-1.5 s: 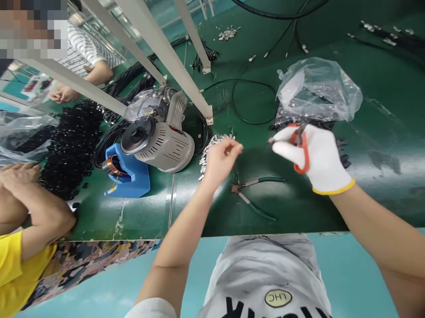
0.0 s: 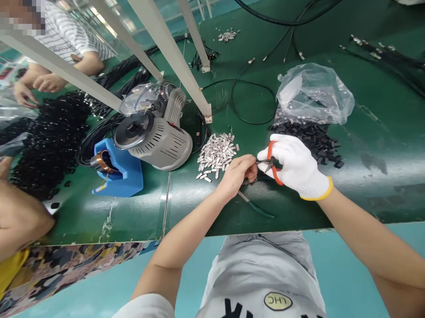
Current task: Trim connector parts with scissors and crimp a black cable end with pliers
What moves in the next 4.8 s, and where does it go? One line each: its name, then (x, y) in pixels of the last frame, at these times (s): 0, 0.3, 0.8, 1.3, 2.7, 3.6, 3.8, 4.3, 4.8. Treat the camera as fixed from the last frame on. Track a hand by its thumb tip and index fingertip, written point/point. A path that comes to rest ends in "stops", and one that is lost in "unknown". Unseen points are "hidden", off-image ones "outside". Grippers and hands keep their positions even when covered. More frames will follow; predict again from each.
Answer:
red-handled scissors: (271, 162) (271, 161) (264, 165) (265, 169) stops
small connector with black sleeve: (257, 162) (247, 157) (247, 160) (248, 164) (250, 157) (250, 157) (251, 156) (250, 158) (252, 163)
left hand: (257, 157)/(252, 172) (244, 156)/(241, 170) (245, 157)/(242, 172) (248, 161)/(240, 174) (249, 158)/(251, 172) (249, 157)/(250, 171) (250, 156)/(249, 172) (251, 157)/(244, 172) (252, 160)/(241, 173)
right hand: (266, 163)/(261, 157) (259, 167)/(273, 163) (259, 171)/(275, 169) (262, 173)/(277, 173) (269, 167)/(281, 171) (269, 166)/(280, 167) (270, 166)/(280, 168) (267, 169)/(286, 175) (263, 174)/(281, 171)

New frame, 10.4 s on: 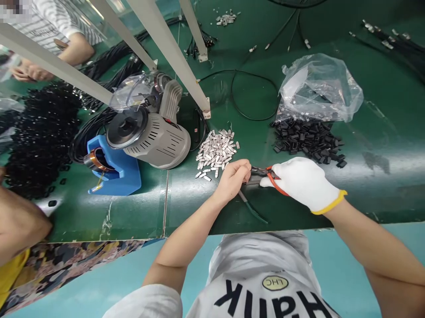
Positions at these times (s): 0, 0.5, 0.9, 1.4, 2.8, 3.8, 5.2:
small connector with black sleeve: (254, 170) (255, 170) (256, 167) (256, 164) (255, 166) (255, 161) (255, 162)
left hand: (250, 166)/(244, 178) (252, 166)/(243, 178) (252, 163)/(245, 177) (252, 163)/(253, 169) (254, 161)/(257, 166) (257, 164)/(258, 165) (259, 166)/(258, 170)
right hand: (265, 181)/(285, 179) (266, 180)/(286, 179) (265, 178)/(285, 174) (268, 173)/(284, 171) (267, 174)/(283, 177) (261, 176)/(278, 173) (263, 173)/(279, 171)

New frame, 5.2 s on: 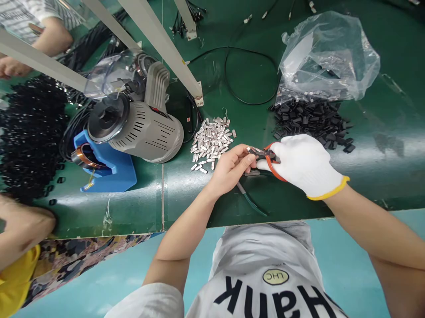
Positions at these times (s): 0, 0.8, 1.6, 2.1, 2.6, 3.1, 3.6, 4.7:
red-handled scissors: (268, 156) (269, 160) (268, 158) (271, 165) (268, 159) (272, 161) (278, 167) (270, 158)
left hand: (256, 155)/(256, 159) (260, 160)/(261, 161) (258, 157)/(252, 152) (252, 157)/(248, 156) (253, 152)/(247, 151) (252, 157)/(253, 157) (250, 158)/(259, 159) (249, 154)/(250, 151)
right hand: (261, 163)/(279, 160) (261, 168)/(283, 168) (262, 165)/(279, 162) (260, 167)/(279, 181) (260, 164)/(279, 162) (264, 168)/(290, 168) (264, 175)/(290, 181) (262, 165)/(281, 162)

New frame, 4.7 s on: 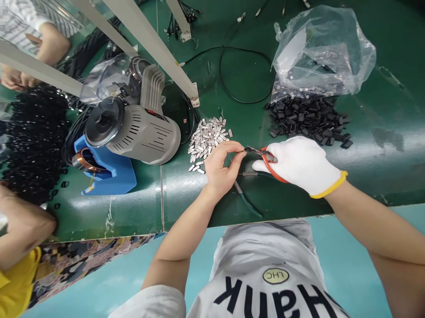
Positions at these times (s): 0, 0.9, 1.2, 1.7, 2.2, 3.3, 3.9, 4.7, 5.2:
red-handled scissors: (265, 156) (268, 164) (271, 162) (262, 157) (263, 163) (300, 133) (315, 121) (310, 121) outside
left hand: (243, 154)/(243, 150) (244, 157)/(249, 159) (241, 156)/(248, 158) (242, 149)/(249, 170) (245, 153)/(247, 159) (243, 151)/(243, 163) (227, 142)/(218, 159) (318, 94)/(300, 95) (317, 43)/(320, 51)
right hand: (257, 164)/(277, 160) (257, 171)/(283, 176) (252, 165)/(269, 188) (264, 156)/(278, 163) (252, 170)/(272, 175) (280, 134)/(304, 142) (295, 127)/(322, 127) (304, 128)/(322, 122) outside

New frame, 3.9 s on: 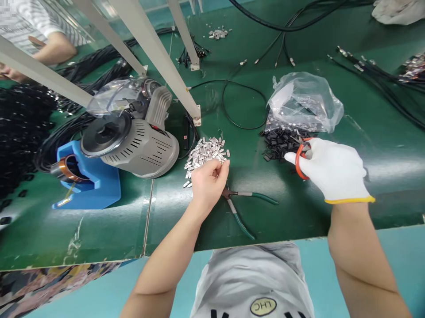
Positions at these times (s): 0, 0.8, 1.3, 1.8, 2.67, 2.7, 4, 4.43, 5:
red-handled scissors: (303, 152) (299, 152) (392, 130) (352, 135) (278, 162) (278, 162) (261, 174) (261, 175) (260, 178)
left hand: (229, 163)/(219, 179) (305, 133)/(291, 131) (302, 96)/(305, 100) (297, 111)/(297, 113) (253, 171)/(249, 168) (251, 171)/(248, 168) (244, 169)/(242, 168) stops
right hand: (287, 155)/(308, 157) (294, 157)/(308, 153) (387, 117)/(381, 111) (344, 125)/(341, 120) (266, 166)/(272, 159) (265, 167)/(271, 161) (254, 184)/(270, 176) (253, 184)/(268, 176) (255, 181)/(270, 179)

